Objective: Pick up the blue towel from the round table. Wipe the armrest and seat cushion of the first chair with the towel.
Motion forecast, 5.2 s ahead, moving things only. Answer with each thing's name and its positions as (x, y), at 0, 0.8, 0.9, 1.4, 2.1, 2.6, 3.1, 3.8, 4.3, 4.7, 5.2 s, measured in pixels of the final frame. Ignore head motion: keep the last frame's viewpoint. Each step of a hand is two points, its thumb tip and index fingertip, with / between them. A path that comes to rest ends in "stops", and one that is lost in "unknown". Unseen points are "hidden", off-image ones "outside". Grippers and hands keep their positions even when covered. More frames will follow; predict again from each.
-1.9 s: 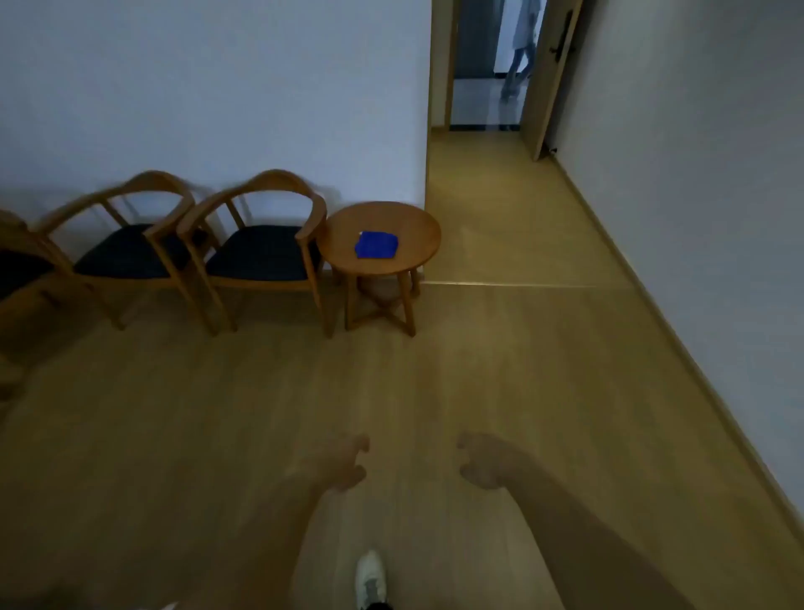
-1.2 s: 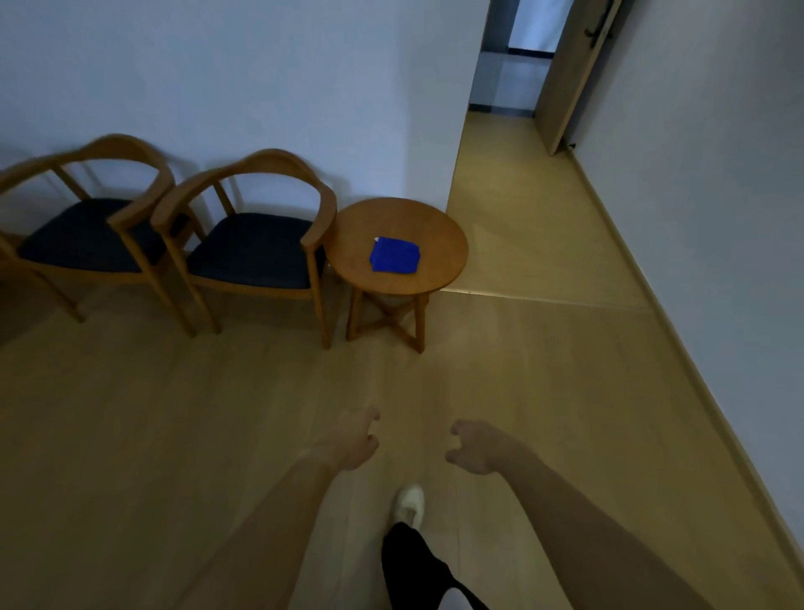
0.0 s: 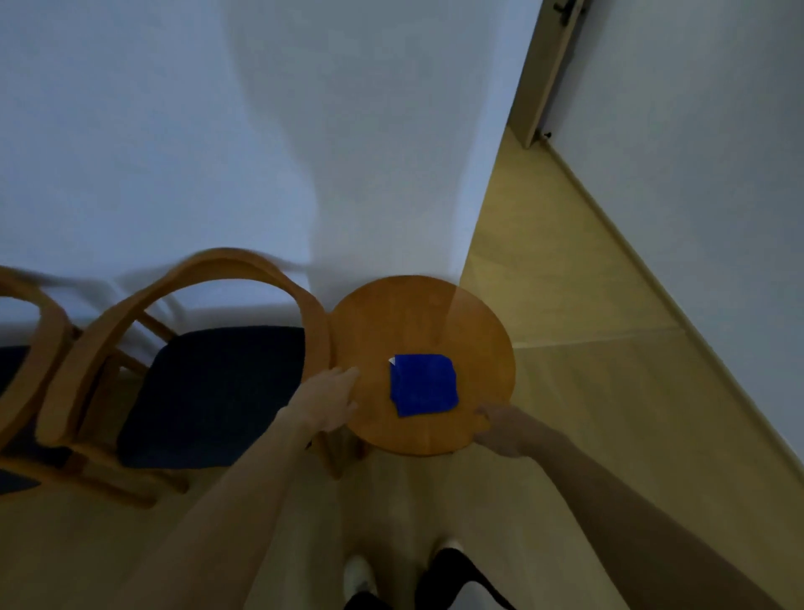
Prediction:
blue towel: (423, 384) (423, 384) (423, 384) (422, 381) (405, 347) (308, 329) (117, 393) (39, 407) (68, 388) (56, 373) (86, 380)
left hand: (358, 398)/(357, 390) (402, 377)/(396, 363) (412, 373)/(404, 358) (409, 388)/(396, 380) (394, 338)/(386, 326) (278, 317)/(270, 314) (51, 399)/(38, 392) outside (24, 407)/(15, 406) outside (42, 377)/(44, 378)
right hand: (471, 434)/(469, 413) (440, 368)/(442, 350) (430, 374)/(436, 350) (430, 381)/(440, 362) (415, 334)/(423, 326) (319, 309)/(324, 308) (128, 360)/(136, 349) (42, 364)/(41, 355) (70, 352)/(66, 349) (54, 333)/(53, 329) (83, 351)/(76, 360)

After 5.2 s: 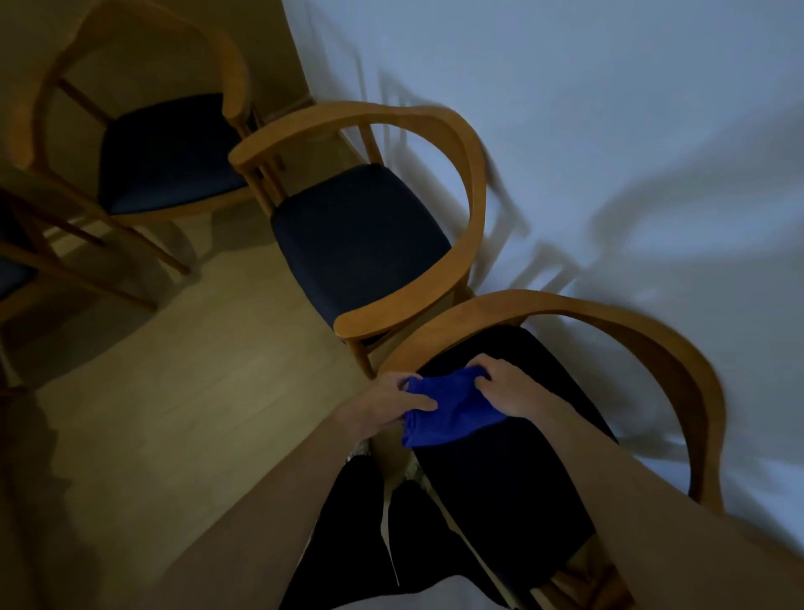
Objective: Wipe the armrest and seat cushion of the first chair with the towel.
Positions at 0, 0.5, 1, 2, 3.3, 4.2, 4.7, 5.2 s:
blue towel: (452, 407) (409, 389) (425, 378) (395, 368) (462, 321) (447, 329) (544, 311) (515, 326)
left hand: (437, 408)/(436, 398) (415, 379)/(417, 360) (408, 352)/(401, 353) (363, 356)/(362, 358) (391, 347)/(391, 349) (448, 344)/(426, 311) (502, 338)/(503, 285) (470, 349)/(474, 309)
right hand: (476, 375)/(462, 369) (432, 384)/(432, 379) (433, 333)/(434, 341) (401, 391)/(379, 351) (462, 338)/(467, 300) (447, 349)/(432, 308) (555, 313)/(561, 291) (531, 332)/(535, 308)

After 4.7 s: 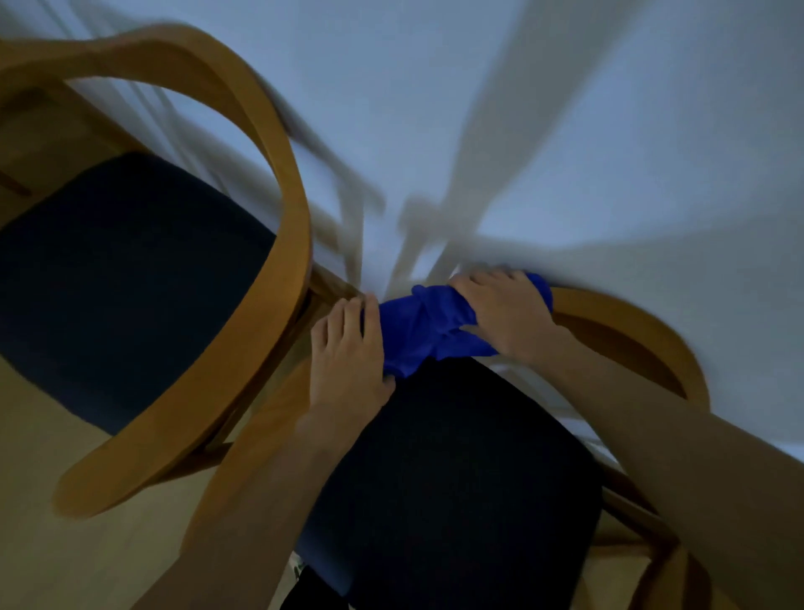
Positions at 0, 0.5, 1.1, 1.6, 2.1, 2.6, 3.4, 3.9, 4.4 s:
blue towel: (440, 319) (405, 357) (390, 388) (438, 390) (557, 429) (635, 532) outside outside outside
left hand: (391, 386)/(365, 302) (346, 424)/(331, 359) (315, 475)/(291, 396) (322, 475)/(291, 399) (494, 487)/(497, 409) (587, 553)/(615, 491) outside outside outside
right hand: (456, 318)/(455, 282) (430, 359)/(426, 320) (319, 432)/(306, 378) (466, 388)/(464, 351) (567, 442)/(597, 404) (630, 570)/(672, 555) outside outside outside

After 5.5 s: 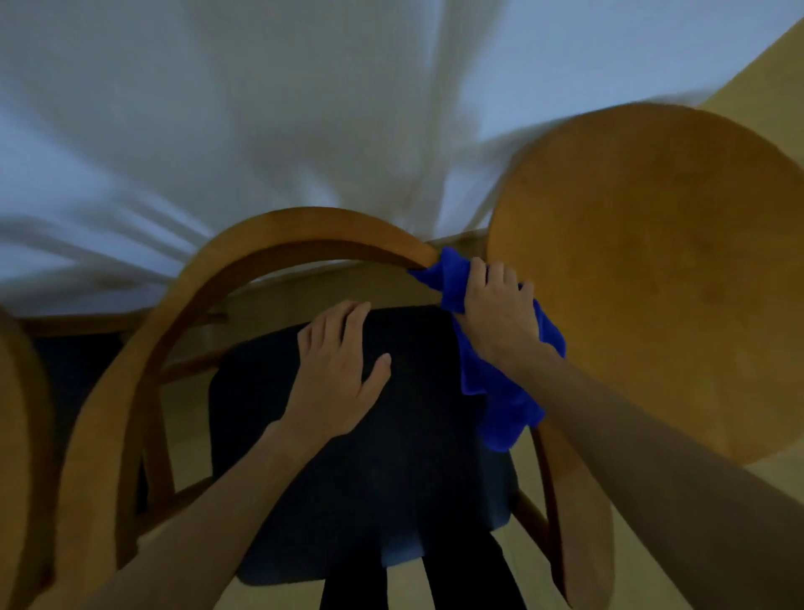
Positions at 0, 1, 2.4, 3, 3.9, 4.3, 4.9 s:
blue towel: (490, 375) (296, 229) (103, 516) outside (172, 605) (266, 515) (298, 453)
left hand: (385, 354)/(365, 310) (167, 372)/(117, 322) outside outside outside (274, 535)/(257, 509) (242, 482)/(225, 465)
right hand: (459, 307)/(481, 272) (235, 273)/(207, 240) (127, 467)/(50, 466) outside (225, 597)/(176, 590) (293, 508)/(241, 483) (377, 419)/(372, 406)

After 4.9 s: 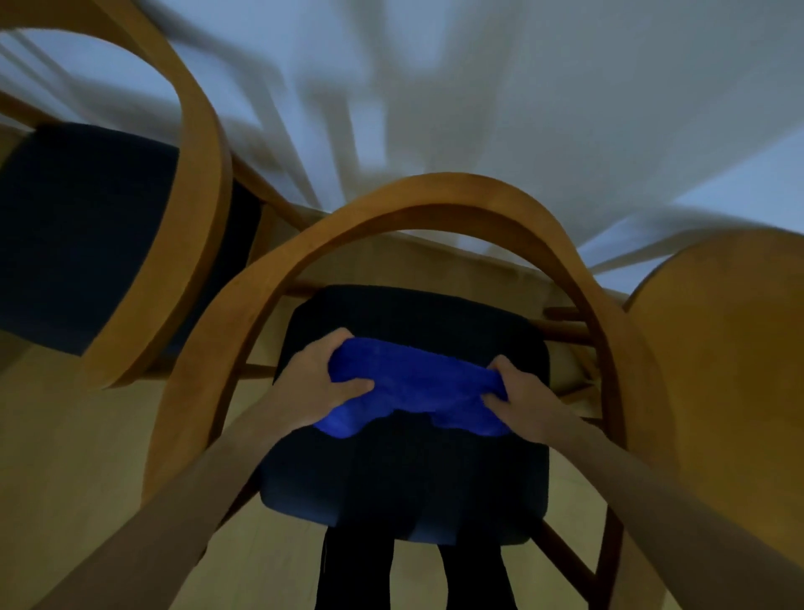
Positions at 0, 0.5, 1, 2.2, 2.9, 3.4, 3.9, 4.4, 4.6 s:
blue towel: (415, 384) (421, 365) (413, 358) (391, 365) (365, 286) (377, 402) (309, 335) (309, 317) (304, 322)
left hand: (375, 380)/(368, 358) (360, 354)/(355, 300) (395, 375)/(391, 330) (373, 385)/(375, 362) (334, 314)/(341, 286) (353, 441)/(362, 419) (284, 377)/(271, 346) (288, 336)/(284, 303) (286, 341)/(286, 309)
right hand: (480, 395)/(484, 382) (490, 346)/(511, 317) (414, 388)/(436, 343) (402, 393)/(404, 355) (384, 309)/(366, 278) (398, 419)/(379, 396) (335, 335)/(322, 308) (327, 318)/(311, 297) (309, 337)/(310, 319)

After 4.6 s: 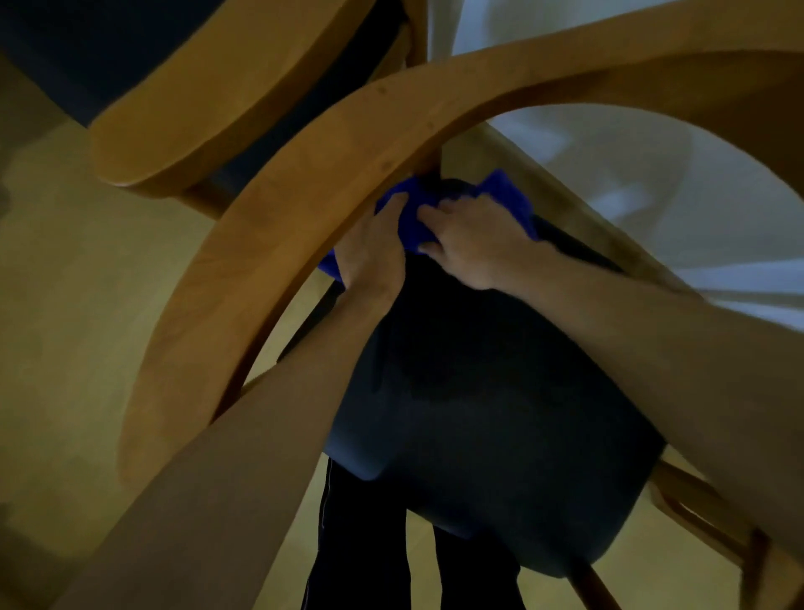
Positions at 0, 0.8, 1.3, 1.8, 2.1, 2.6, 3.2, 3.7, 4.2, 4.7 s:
blue towel: (415, 216) (378, 421) (458, 238) (486, 325) (474, 440) (693, 262) (579, 369) (620, 379) (648, 314) (615, 442)
left hand: (382, 233)/(396, 189) (351, 457)/(363, 416) (393, 274)/(397, 238) (425, 322)/(456, 311) (404, 431)/(445, 419) (627, 233)/(675, 208) (539, 379)/(586, 350) (571, 374)/(603, 347) (615, 316)/(666, 292) (574, 458)/(622, 435)
right hand: (416, 239)/(422, 216) (397, 473)/(391, 441) (520, 252)/(504, 201) (532, 378)/(514, 327) (517, 498)/(501, 454) (726, 328)/(756, 289) (584, 434)/(580, 382) (670, 398)/(676, 355) (668, 349)/(674, 303) (641, 488)/(656, 438)

